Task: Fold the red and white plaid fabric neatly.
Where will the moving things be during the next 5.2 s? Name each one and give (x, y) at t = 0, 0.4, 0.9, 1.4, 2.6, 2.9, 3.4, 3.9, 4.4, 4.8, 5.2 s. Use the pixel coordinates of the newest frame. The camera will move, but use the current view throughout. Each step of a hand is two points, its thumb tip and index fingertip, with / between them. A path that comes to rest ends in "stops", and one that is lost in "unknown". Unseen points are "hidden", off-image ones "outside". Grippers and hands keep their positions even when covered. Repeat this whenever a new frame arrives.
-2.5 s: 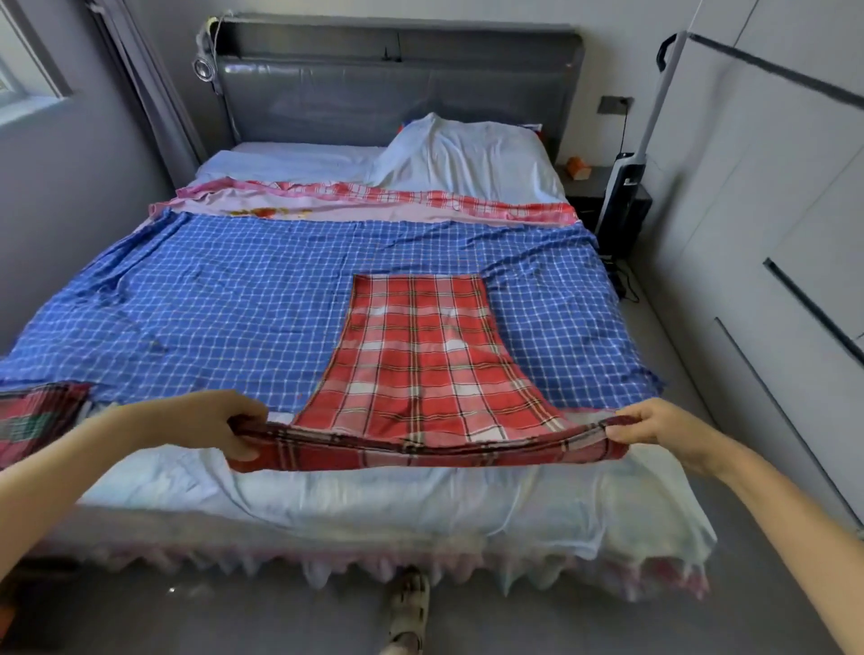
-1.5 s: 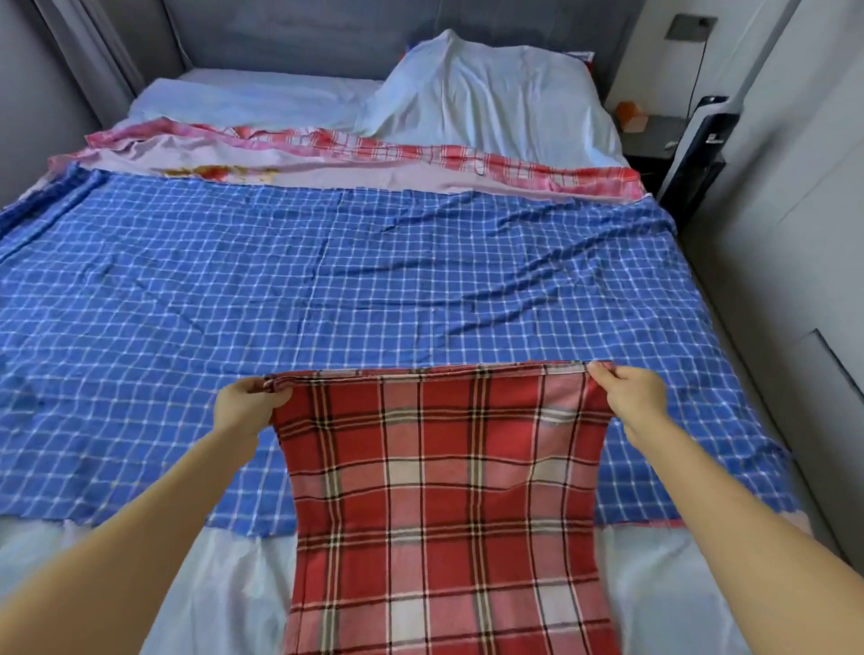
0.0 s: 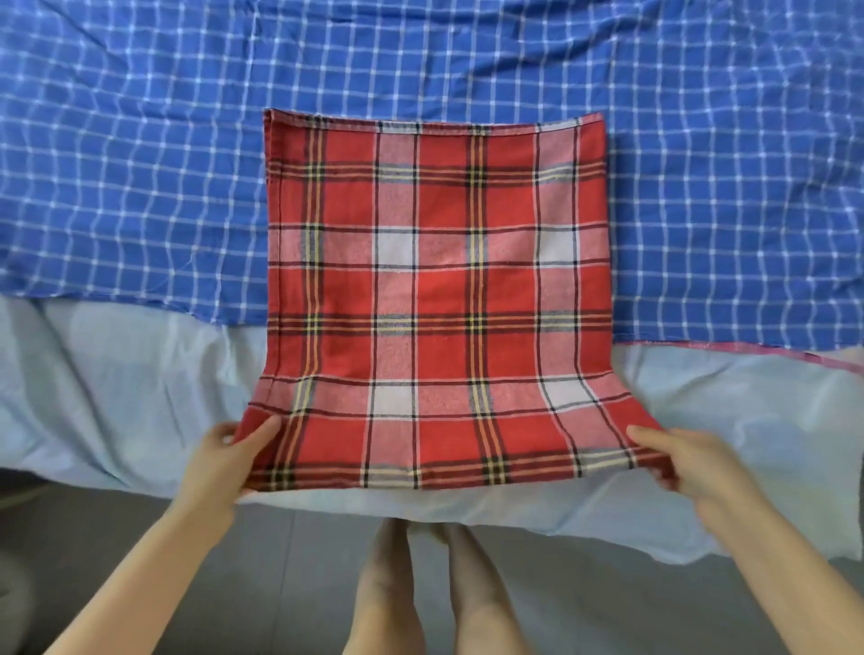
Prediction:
red and white plaid fabric: (439, 311) (434, 232) (437, 202) (437, 219) (377, 207) (365, 190) (268, 187) (308, 260) (350, 363) (295, 396) outside
left hand: (278, 418)/(267, 425) (243, 198)/(238, 198) (266, 101)/(271, 100) (449, 172)/(440, 141) (417, 236)/(417, 214) (363, 223)/(376, 209) (247, 254)/(250, 265) (229, 284)/(260, 307) (258, 341)/(273, 382) (158, 385)/(166, 448) outside
right hand: (621, 435)/(631, 444) (654, 191)/(662, 192) (610, 126)/(603, 125) (580, 208)/(607, 221) (476, 208)/(487, 211) (387, 177)/(413, 163) (274, 158)/(304, 119) (325, 243)/(384, 247) (412, 340)/(422, 352) (382, 358)/(387, 361) outside

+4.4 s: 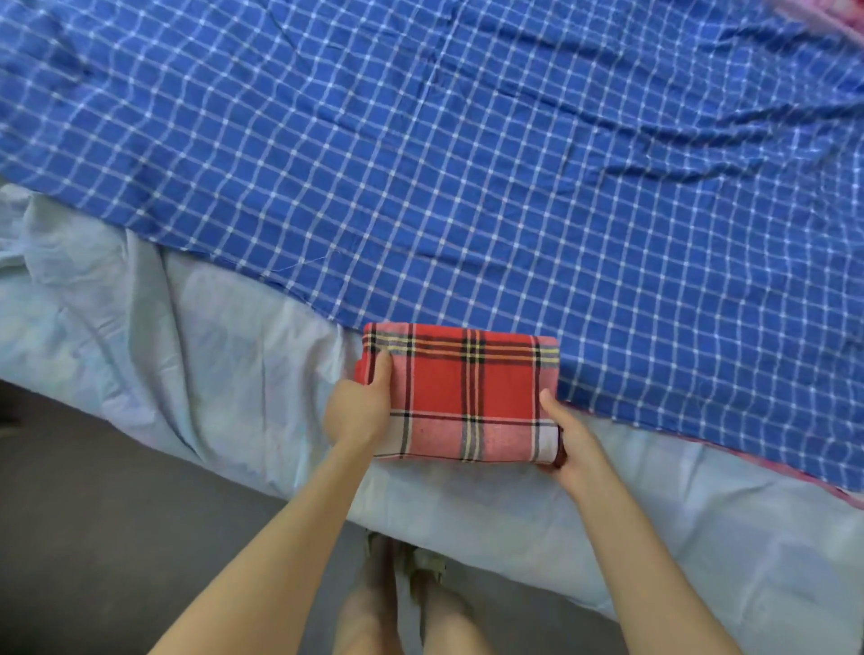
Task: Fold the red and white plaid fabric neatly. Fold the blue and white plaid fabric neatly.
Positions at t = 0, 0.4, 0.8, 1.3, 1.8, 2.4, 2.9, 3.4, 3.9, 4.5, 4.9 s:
red and white plaid fabric: (462, 393) (446, 409) (2, 364) outside outside outside outside stops
blue and white plaid fabric: (445, 135) (445, 135) (445, 135) (445, 135) (445, 135) (445, 135) outside outside outside outside outside
left hand: (380, 349)/(374, 391) (325, 371)/(320, 435) outside unknown
right hand: (533, 388)/(522, 400) (527, 401)/(517, 403) (191, 271)/(195, 302) outside outside outside outside outside outside outside outside

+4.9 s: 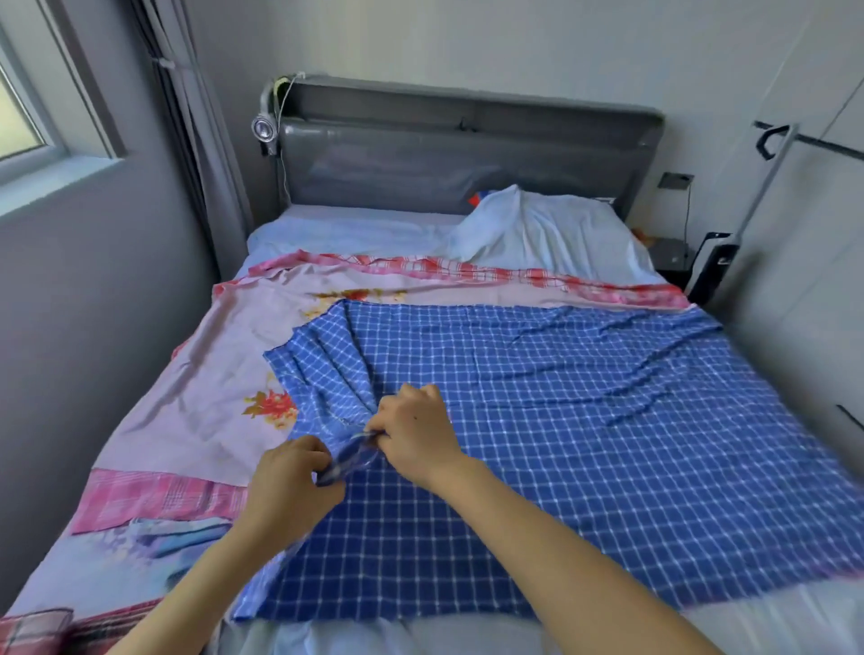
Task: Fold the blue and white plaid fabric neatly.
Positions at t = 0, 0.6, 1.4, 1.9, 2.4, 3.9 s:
blue and white plaid fabric: (540, 432) (581, 411) outside (859, 442) (801, 437) outside
left hand: (340, 476)/(313, 498) (493, 411)/(483, 421) outside outside (812, 450)/(815, 455) (835, 329)/(818, 348)
right hand: (367, 419)/(365, 428) (553, 424)/(546, 402) outside outside outside outside

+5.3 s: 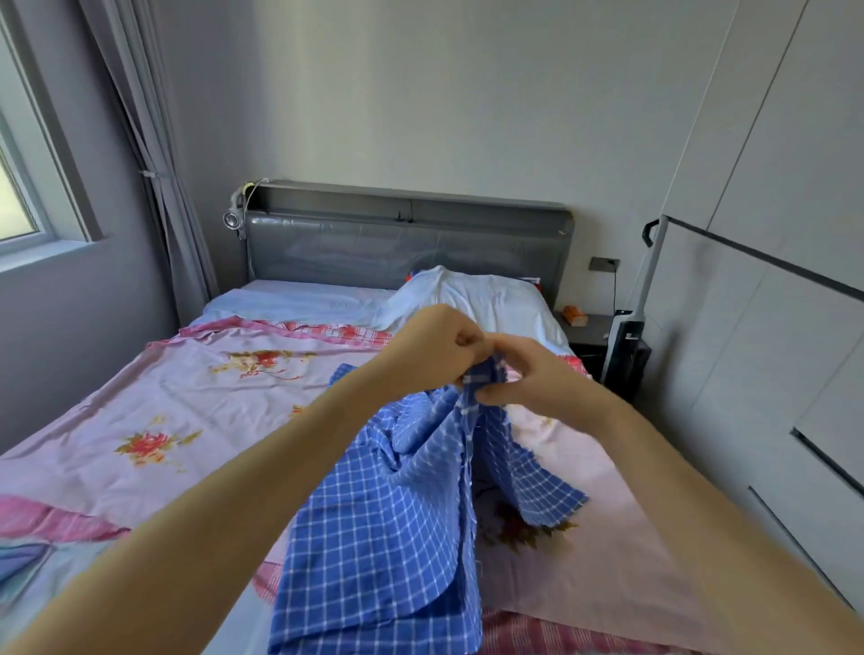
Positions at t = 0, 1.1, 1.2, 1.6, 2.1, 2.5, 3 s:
blue and white plaid fabric: (412, 500) (418, 428) (436, 433) (459, 431) (468, 439) (487, 490) (418, 522)
left hand: (480, 342)/(470, 363) (399, 388)/(416, 380) (423, 389)/(437, 383) (450, 398)/(439, 411) (415, 429)/(423, 450) (443, 361)/(430, 376) (424, 398)/(420, 397)
right hand: (476, 402)/(449, 363) (485, 194)/(485, 189) (482, 201)/(483, 195) (512, 211)/(512, 204) (611, 240)/(611, 237) (608, 396)/(623, 404) (432, 385)/(458, 407)

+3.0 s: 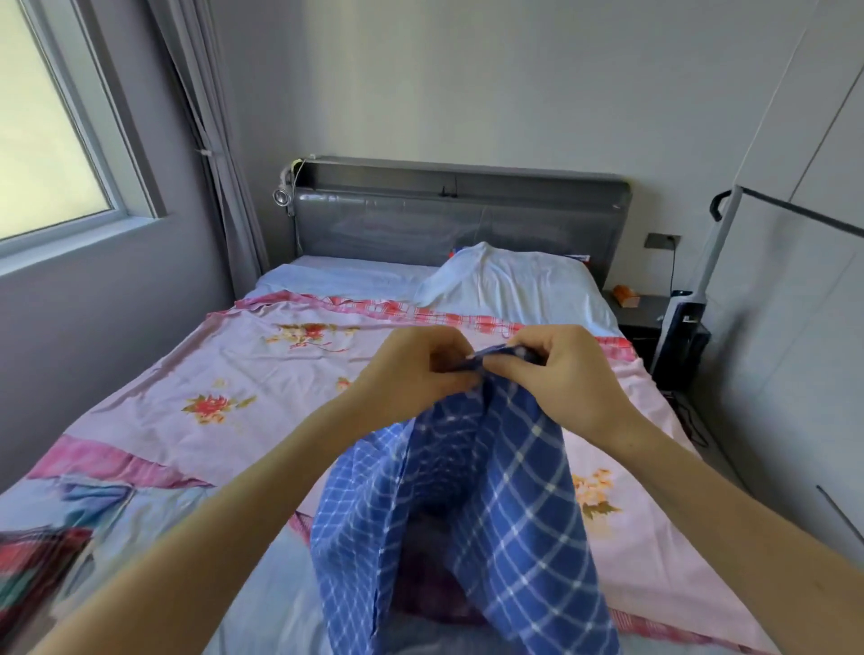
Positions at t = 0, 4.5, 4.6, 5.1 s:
blue and white plaid fabric: (466, 493) (454, 545) (454, 545) (489, 564)
left hand: (473, 371)/(469, 370) (442, 626)/(462, 636) (456, 634)/(482, 646) outside
right hand: (483, 358)/(509, 381) outside outside outside

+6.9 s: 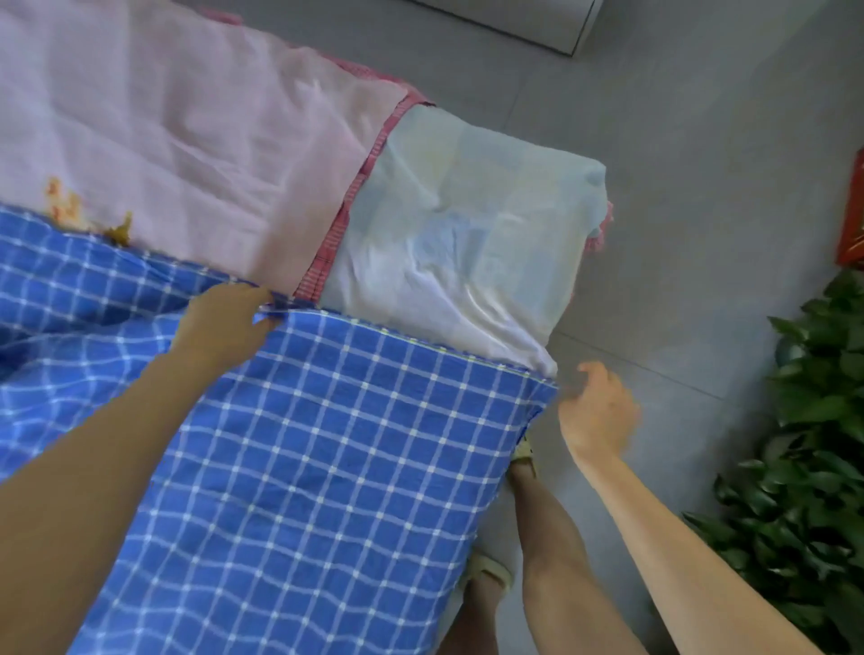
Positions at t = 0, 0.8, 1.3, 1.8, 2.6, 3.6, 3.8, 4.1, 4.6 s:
blue and white plaid fabric: (229, 486) (126, 482) (118, 465) (117, 443) (97, 450) (139, 371) (144, 380) (107, 414) (194, 481)
left hand: (277, 312)/(267, 303) outside outside outside outside outside outside outside (163, 322)/(137, 359)
right hand: (572, 392)/(578, 375) (249, 283)/(223, 280) (16, 327)/(38, 311) outside/(17, 261) (95, 208)/(52, 137) (112, 203)/(61, 139) (111, 209)/(60, 140) (104, 209)/(57, 140) (389, 284)/(384, 273)

